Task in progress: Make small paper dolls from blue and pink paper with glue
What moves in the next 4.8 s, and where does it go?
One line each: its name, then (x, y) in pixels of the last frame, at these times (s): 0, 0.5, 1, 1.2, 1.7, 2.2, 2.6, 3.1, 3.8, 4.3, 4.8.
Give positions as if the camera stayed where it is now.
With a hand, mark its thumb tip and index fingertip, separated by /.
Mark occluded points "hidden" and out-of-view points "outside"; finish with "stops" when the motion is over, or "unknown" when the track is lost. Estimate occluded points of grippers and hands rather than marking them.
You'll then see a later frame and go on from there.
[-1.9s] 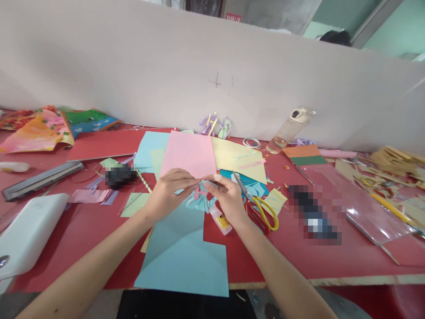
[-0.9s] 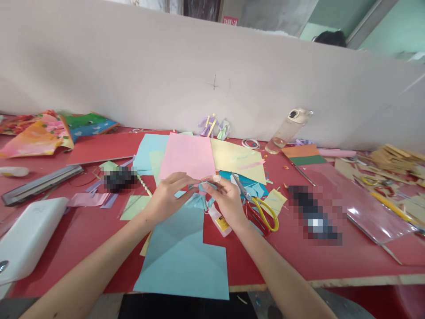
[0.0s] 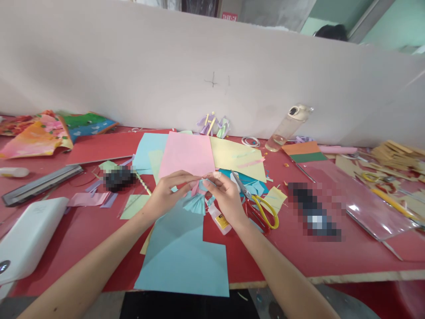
left hand: (194, 183)/(204, 180) (195, 182)/(193, 182) (194, 181)/(190, 183) (193, 179)/(190, 183) (197, 187)/(191, 192) (196, 186)/(189, 192) (198, 186)/(192, 188) (195, 185)/(193, 184) (196, 185)/(193, 192) (199, 188)/(198, 188) (198, 186)/(192, 189)

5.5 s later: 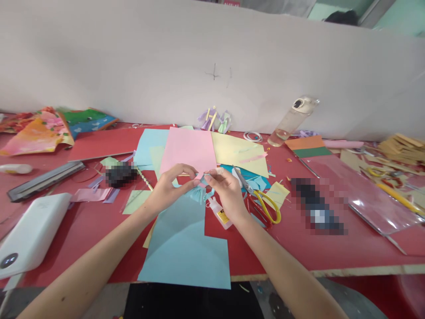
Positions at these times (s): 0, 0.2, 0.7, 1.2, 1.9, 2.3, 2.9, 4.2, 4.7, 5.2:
blue paper doll with pleated skirt: (198, 191) (197, 176) (196, 189) (196, 189) (196, 189) (196, 189) (196, 189) (196, 189) (198, 195) (199, 183)
narrow pink paper strip: (199, 176) (193, 174) (189, 171) (198, 168) (203, 183) (204, 186) (201, 179) (205, 184) (205, 183) (209, 179)
scissors with yellow and red handles: (259, 202) (259, 202) (259, 197) (259, 194) (239, 210) (238, 212) (252, 199) (263, 209) stops
left hand: (199, 181)/(195, 181) (193, 174)/(191, 175) (190, 171)/(189, 164) (195, 182)/(201, 164) (199, 196)/(212, 175) (200, 198)/(214, 181) (200, 198)/(211, 169) (183, 196)/(202, 187) (184, 194)/(198, 190) (190, 187)/(196, 175)
right hand: (205, 175)/(206, 176) (204, 178)/(203, 177) (238, 186)/(230, 178) (261, 202)/(266, 187) (232, 228)/(237, 207) (232, 231)/(238, 215) (258, 201)/(260, 193) (209, 175)/(212, 177) (211, 173)/(213, 173) (219, 170)/(221, 171)

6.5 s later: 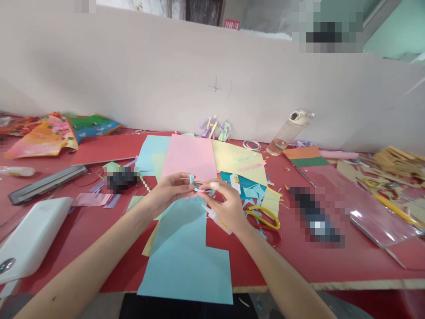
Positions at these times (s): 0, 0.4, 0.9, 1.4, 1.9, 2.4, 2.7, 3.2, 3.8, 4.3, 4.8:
blue paper doll with pleated skirt: (198, 190) (200, 201) (199, 203) (200, 204) (202, 204) (201, 204) (201, 205) stops
left hand: (195, 187)/(194, 178) (200, 191)/(204, 183) (199, 189)/(202, 187) (200, 190)/(203, 186) (196, 190)/(204, 187) (197, 189)/(201, 188) stops
right hand: (201, 192)/(199, 191) (203, 189)/(202, 187) (202, 191)/(201, 182) (203, 189)/(202, 185) stops

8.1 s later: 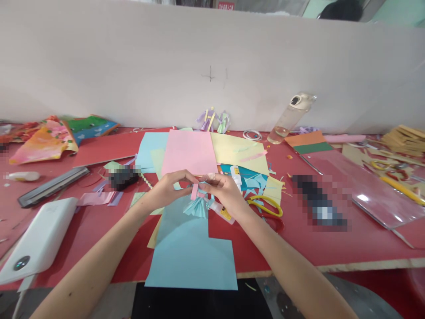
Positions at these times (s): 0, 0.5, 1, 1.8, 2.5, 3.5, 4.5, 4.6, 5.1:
blue paper doll with pleated skirt: (198, 202) (198, 201) (198, 203) (198, 205) (198, 207) (199, 205) (197, 192) (198, 192) (202, 197)
narrow pink paper strip: (195, 190) (196, 180) (197, 179) (197, 180) (196, 179) (199, 179) (192, 166) (192, 166) (196, 170)
white glue bottle with yellow label: (224, 213) (224, 213) (224, 213) (224, 213) (224, 213) (224, 213) (221, 210) (221, 209) (241, 160)
left hand: (195, 187)/(197, 185) (196, 182)/(196, 185) (196, 182)/(197, 186) (197, 184)/(197, 187) (194, 183)/(197, 187) (194, 185)/(196, 184) (191, 180)/(193, 175) (191, 179)/(193, 173) (195, 183)/(196, 179)
right hand: (197, 186)/(197, 180) (198, 185)/(198, 179) (197, 187)/(197, 181) (197, 188)/(197, 183) (195, 190)/(195, 183) (196, 189)/(196, 182) (216, 210)/(219, 202) (220, 212)/(222, 206) (233, 161)/(235, 163)

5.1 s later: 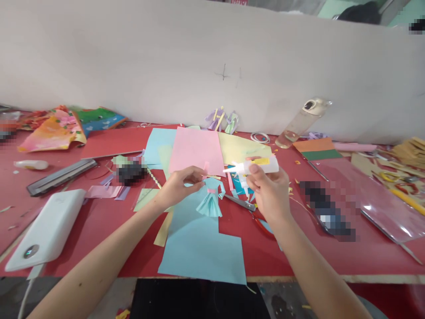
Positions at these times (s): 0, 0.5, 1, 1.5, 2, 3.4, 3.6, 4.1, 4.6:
blue paper doll with pleated skirt: (211, 198) (217, 207) stops
narrow pink paper strip: (206, 170) (213, 174) stops
white glue bottle with yellow label: (258, 164) (239, 185) (235, 188) (234, 188) (233, 188) (232, 188) (233, 187) (233, 188) (235, 185)
left hand: (205, 183)/(206, 179) (210, 190)/(214, 183) stops
right hand: (248, 164)/(248, 166) (226, 183)/(229, 182) (224, 185)/(227, 183) (222, 187)/(226, 182) (222, 187)/(226, 182) (219, 188)/(224, 182) (221, 186)/(226, 182) stops

